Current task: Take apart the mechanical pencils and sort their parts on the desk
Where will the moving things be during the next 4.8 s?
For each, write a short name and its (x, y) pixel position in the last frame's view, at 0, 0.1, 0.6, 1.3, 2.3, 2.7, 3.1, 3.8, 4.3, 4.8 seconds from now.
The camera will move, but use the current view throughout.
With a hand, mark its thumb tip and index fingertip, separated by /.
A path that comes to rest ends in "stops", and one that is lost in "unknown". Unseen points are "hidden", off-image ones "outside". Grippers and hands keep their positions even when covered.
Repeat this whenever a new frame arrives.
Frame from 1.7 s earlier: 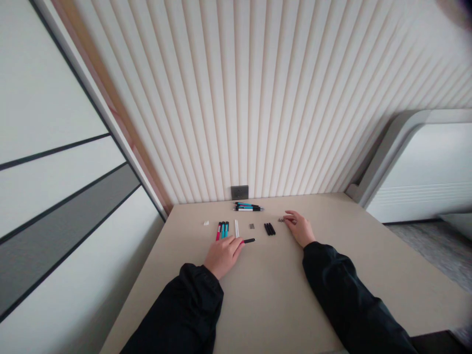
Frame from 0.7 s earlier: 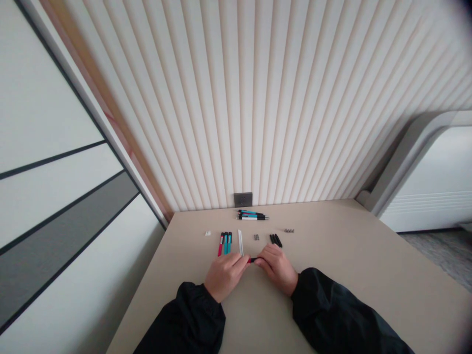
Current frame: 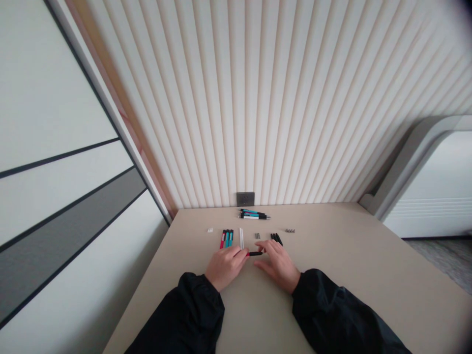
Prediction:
black pencil grip: (255, 254) (254, 253) (256, 253) (257, 255) (263, 249) (269, 244) (263, 254) hidden hidden hidden
thin white lead tube: hidden hidden hidden hidden (251, 253) (250, 250) (251, 252) (249, 241) stops
small metal spring: hidden hidden hidden hidden hidden (256, 248) (259, 249) (265, 235) (260, 236) (260, 236)
right hand: (257, 257)/(256, 251) (258, 256)/(256, 253) (258, 257)/(256, 251) (257, 258)/(255, 254) (263, 251)/(259, 249) (271, 241)/(269, 241) (266, 249)/(260, 245) (269, 238)/(268, 240) (264, 236)/(265, 242) (264, 237)/(264, 242)

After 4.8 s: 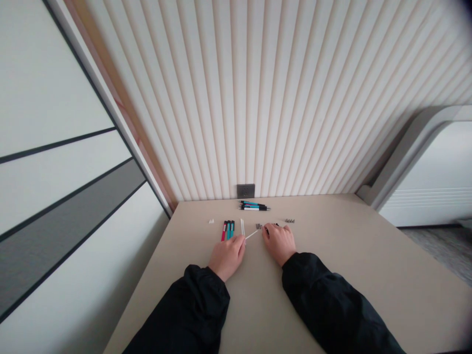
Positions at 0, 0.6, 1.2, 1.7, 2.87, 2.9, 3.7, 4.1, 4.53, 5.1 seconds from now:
black pencil grip: hidden hidden hidden (273, 227) (287, 226) (287, 226) (288, 233) (286, 234) (289, 232) (284, 229)
right hand: (265, 228)/(266, 233) (267, 235)/(263, 232) (265, 235)/(263, 234) (266, 226)/(267, 223) (289, 218)/(285, 218) (289, 218)/(285, 218) (290, 238)/(283, 230) (290, 239)/(280, 230) (290, 238)/(284, 229) (288, 235)/(286, 228)

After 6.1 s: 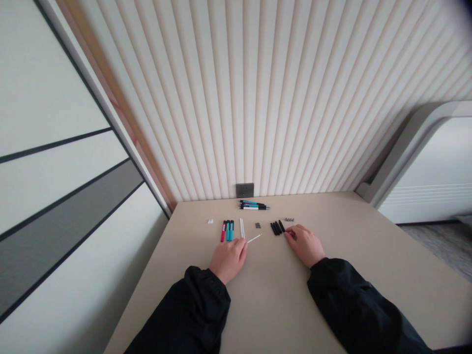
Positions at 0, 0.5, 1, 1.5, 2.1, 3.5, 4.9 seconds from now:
red pencil barrel: hidden hidden hidden hidden hidden (245, 234) (264, 238)
thin white lead tube: (254, 239) (255, 241) (258, 243) (252, 230) (246, 229) stops
left hand: (246, 244)/(244, 249) (247, 246)/(244, 252) (247, 244)/(242, 248) (231, 235)/(231, 233) (239, 242)/(239, 246) (243, 237)/(244, 233) (230, 230)/(231, 230)
right hand: (287, 233)/(287, 235) (272, 240)/(268, 234) (270, 241)/(269, 245) (262, 240)/(264, 247) (252, 244)/(250, 244) (262, 237)/(259, 235) (269, 237)/(265, 233)

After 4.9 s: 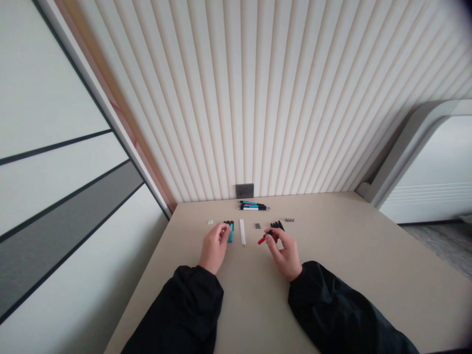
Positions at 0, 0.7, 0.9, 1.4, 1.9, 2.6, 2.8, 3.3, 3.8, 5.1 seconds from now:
red pencil barrel: (263, 238) (259, 244) stops
small white plastic piece: (227, 227) (206, 223) (207, 223) (207, 222) (208, 222) hidden hidden hidden (210, 223) (207, 223)
left hand: (230, 230)/(230, 231) (207, 222)/(205, 223) (206, 222)/(205, 222) (208, 224)/(209, 222) (207, 223)/(210, 221) (214, 221)/(218, 222) (214, 222)/(217, 222) (213, 222)/(216, 221) (211, 223)/(215, 220) (255, 254)/(259, 250)
right hand: (268, 237)/(264, 233) (263, 241)/(259, 239) (263, 241)/(259, 238) (263, 242)/(259, 239) (263, 242)/(259, 239) (262, 242)/(259, 239) (262, 243)/(259, 239) (262, 240)/(259, 239) (262, 241)/(258, 240) (259, 247)/(254, 244)

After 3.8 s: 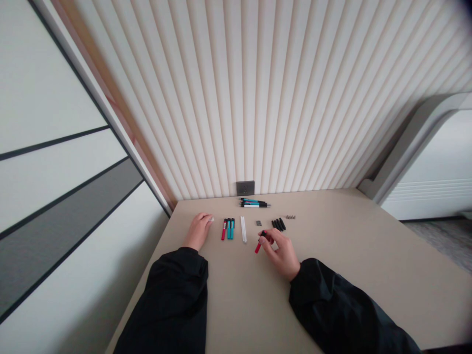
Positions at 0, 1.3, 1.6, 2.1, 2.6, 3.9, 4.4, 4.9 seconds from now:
red pencil barrel: (260, 244) (261, 241) (243, 233) (216, 230) (221, 229) stops
left hand: (211, 221)/(215, 218) (257, 251)/(260, 248) (242, 241)/(243, 237) (218, 232)/(216, 235) (221, 234)/(221, 234) (231, 237)/(225, 227) (233, 238)/(236, 228) (233, 241)/(240, 230)
right hand: (263, 239)/(259, 237) (260, 245)/(255, 241) (261, 242)/(255, 233) (260, 243)/(254, 242) (261, 242)/(254, 242) (261, 237)/(256, 237) (266, 205)/(265, 205) (264, 210)/(263, 209)

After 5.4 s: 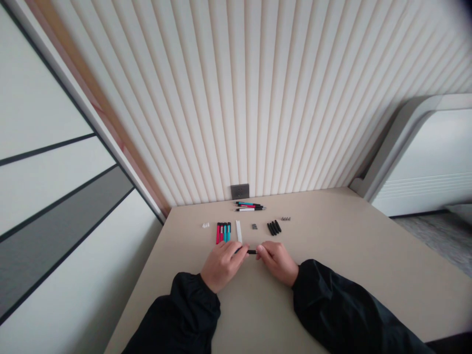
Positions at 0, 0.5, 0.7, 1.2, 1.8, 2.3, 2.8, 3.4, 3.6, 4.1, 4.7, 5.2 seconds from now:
blue mechanical pencil with black grip: (248, 252) (247, 249) (246, 247) (250, 242) (249, 245) stops
metal pencil tip cone: hidden hidden (256, 247) (257, 246) (258, 244) (258, 245) (279, 219) (292, 218) stops
right hand: (257, 247)/(257, 260) (255, 249)/(256, 255) (254, 251)/(251, 247) (258, 242)/(253, 243) (257, 246)/(254, 246) (257, 247)/(255, 246) (282, 222)/(278, 222) (294, 220)/(292, 219) (294, 218)/(292, 220) (294, 219)/(291, 216) (294, 218)/(288, 213) (254, 247)/(257, 255)

